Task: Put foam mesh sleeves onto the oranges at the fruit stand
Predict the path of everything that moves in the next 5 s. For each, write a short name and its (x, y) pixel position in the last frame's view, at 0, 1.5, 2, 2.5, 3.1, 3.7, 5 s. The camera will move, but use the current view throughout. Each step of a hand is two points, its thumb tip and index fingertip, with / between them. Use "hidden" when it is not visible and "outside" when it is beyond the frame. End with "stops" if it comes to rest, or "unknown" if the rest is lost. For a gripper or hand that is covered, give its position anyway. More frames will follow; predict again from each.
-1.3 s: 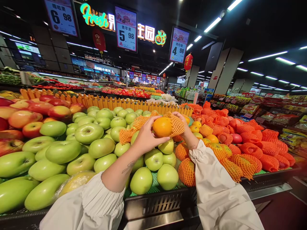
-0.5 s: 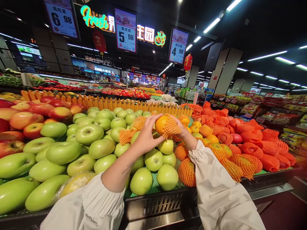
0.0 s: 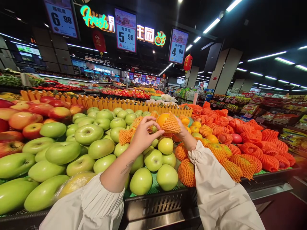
orange: (166, 123) (168, 124) (166, 125) (163, 125) (157, 122) (157, 123) hidden
orange foam mesh sleeve: (171, 125) (166, 122) (163, 124) (160, 125) (156, 127) (158, 127) hidden
left hand: (163, 131)/(160, 131) (156, 122)/(154, 124) (165, 136)/(163, 113) (163, 135)/(160, 116) (165, 131)/(152, 114) (167, 130)/(154, 116) (163, 128)/(160, 124)
right hand: (167, 123)/(164, 116) (175, 123)/(167, 119) unknown

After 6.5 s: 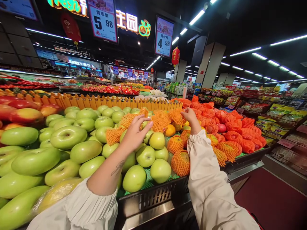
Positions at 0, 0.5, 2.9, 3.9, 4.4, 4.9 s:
orange: hidden hidden hidden (169, 114) (170, 105) (153, 124)
orange foam mesh sleeve: hidden hidden hidden (175, 111) (181, 112) (168, 118)
left hand: (152, 122)/(151, 121) (152, 122)/(151, 121) (147, 117)/(152, 120) (150, 120)/(152, 123) (156, 129)/(150, 117) (158, 134)/(149, 115)
right hand: (181, 113)/(182, 113) (170, 122)/(174, 123) (174, 132)/(171, 130) (173, 120)/(175, 117) (176, 105)/(166, 106) (162, 111)/(153, 115)

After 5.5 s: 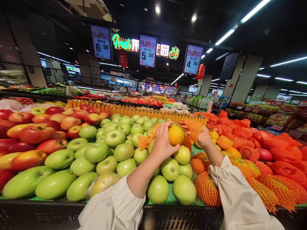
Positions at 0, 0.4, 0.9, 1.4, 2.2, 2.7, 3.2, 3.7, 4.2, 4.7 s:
orange: (176, 135) (178, 135) (177, 129) (179, 129) (174, 127) (179, 133) (181, 132) (189, 125) stops
orange foam mesh sleeve: (191, 129) (188, 134) (187, 130) (187, 128) (181, 126) (177, 132) (178, 131) (186, 125) (187, 125) (190, 126)
left hand: (178, 144)/(174, 124) (177, 142)/(182, 126) (180, 139)/(178, 121) (186, 144)/(176, 122) (178, 130)/(169, 122) (177, 130)/(173, 126) (167, 125)/(166, 126) (184, 136)/(177, 132) (178, 131)/(176, 131) (184, 139)/(180, 137)
right hand: (182, 135)/(181, 130) (178, 145)/(175, 130) (176, 140)/(176, 127) (178, 138)/(180, 130) (181, 135)/(183, 127) (181, 141)/(180, 127) (178, 141)/(182, 129) (187, 134)/(195, 120) (187, 132)/(193, 120) (188, 129)/(190, 119)

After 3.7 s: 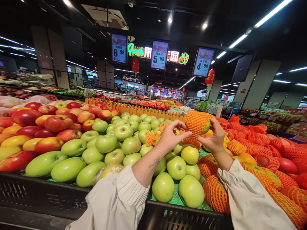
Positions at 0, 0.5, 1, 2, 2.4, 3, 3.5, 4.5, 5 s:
orange: (199, 123) (197, 124) (197, 123) (196, 124) (189, 129) (188, 127) (198, 125) hidden hidden
orange foam mesh sleeve: (196, 123) (196, 124) (200, 125) (198, 126) (193, 129) (191, 127) (196, 124) hidden hidden
left hand: (193, 133)/(186, 129) (187, 128)/(184, 128) (193, 137)/(189, 135) (184, 132)/(185, 129) (191, 142)/(187, 116) (189, 140)/(181, 114) (189, 140)/(183, 115) (186, 136)/(185, 124) (185, 136)/(184, 126)
right hand: (196, 132)/(205, 119) (196, 131)/(202, 119) (197, 127)/(200, 118) (203, 126)/(199, 121) (194, 135)/(199, 121) (207, 126)/(200, 118) (191, 131)/(202, 116) (202, 155)/(200, 146) (200, 135)/(203, 134)

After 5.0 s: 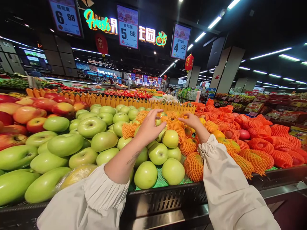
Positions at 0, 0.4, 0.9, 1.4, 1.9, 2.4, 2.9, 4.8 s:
yellow-green orange: hidden hidden hidden hidden (180, 106) (164, 118) (158, 115) (164, 120)
orange foam mesh sleeve: hidden hidden hidden hidden hidden hidden (186, 110) (177, 110)
left hand: (165, 122)/(164, 112) (165, 122)/(164, 113) (165, 121)/(165, 114) (165, 122)/(166, 115) (169, 123)/(166, 114) (174, 125)/(162, 111) (168, 119)/(154, 115) (172, 129)/(163, 113)
right hand: (180, 120)/(183, 118) (214, 106)/(217, 103) (195, 131)/(196, 128) (197, 129)/(202, 122) (183, 111)/(180, 101) (170, 118)/(173, 106) (185, 112)/(186, 106) (180, 114)/(178, 109)

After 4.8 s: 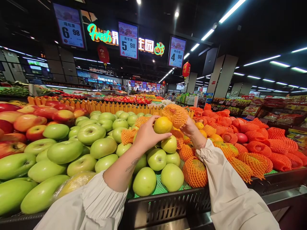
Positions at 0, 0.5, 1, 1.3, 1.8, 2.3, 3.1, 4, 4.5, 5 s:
yellow-green orange: (163, 125) (162, 125) (157, 119) (162, 123) (169, 119) (169, 119) (170, 121) (162, 119) stops
orange foam mesh sleeve: (175, 115) (180, 118) (176, 122) (173, 125) (179, 121) (178, 121) (175, 123) (172, 120) (166, 120) (167, 119)
left hand: (170, 134)/(161, 119) (169, 134)/(161, 118) (163, 127)/(153, 113) (162, 133)/(164, 115) (168, 127)/(165, 119) (168, 128)/(164, 125) (163, 126)/(163, 128) (168, 122)/(159, 117) (166, 119)/(160, 121) (172, 126)/(159, 116)

